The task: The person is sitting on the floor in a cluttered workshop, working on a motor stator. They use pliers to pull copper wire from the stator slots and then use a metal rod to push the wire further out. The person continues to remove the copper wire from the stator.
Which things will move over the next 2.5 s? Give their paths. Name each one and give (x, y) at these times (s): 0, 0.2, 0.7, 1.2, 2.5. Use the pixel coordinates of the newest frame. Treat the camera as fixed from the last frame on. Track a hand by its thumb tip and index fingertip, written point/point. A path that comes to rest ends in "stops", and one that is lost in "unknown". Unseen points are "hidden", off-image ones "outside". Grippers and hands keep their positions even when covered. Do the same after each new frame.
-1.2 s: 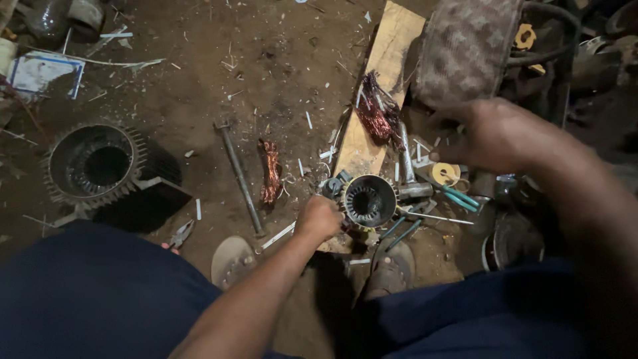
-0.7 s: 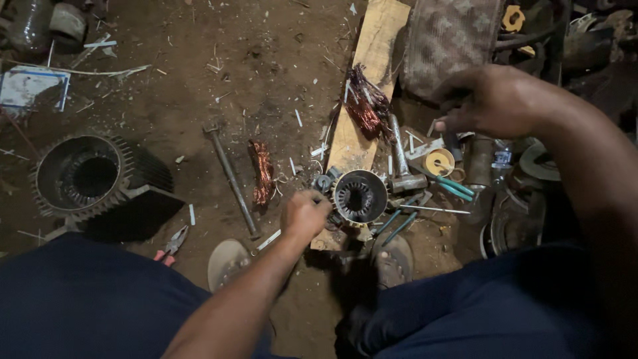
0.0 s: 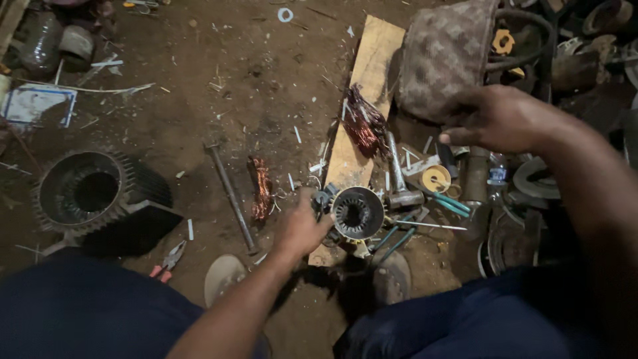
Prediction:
left hand: (341, 210)/(318, 185) (328, 200)/(312, 192) (306, 245)/(302, 239) (301, 240)/(299, 238) (301, 239)/(300, 238)
right hand: (438, 142)/(447, 112) (438, 144)/(444, 115) (437, 142)/(445, 116) (439, 140)/(448, 117) (471, 52)/(463, 50)

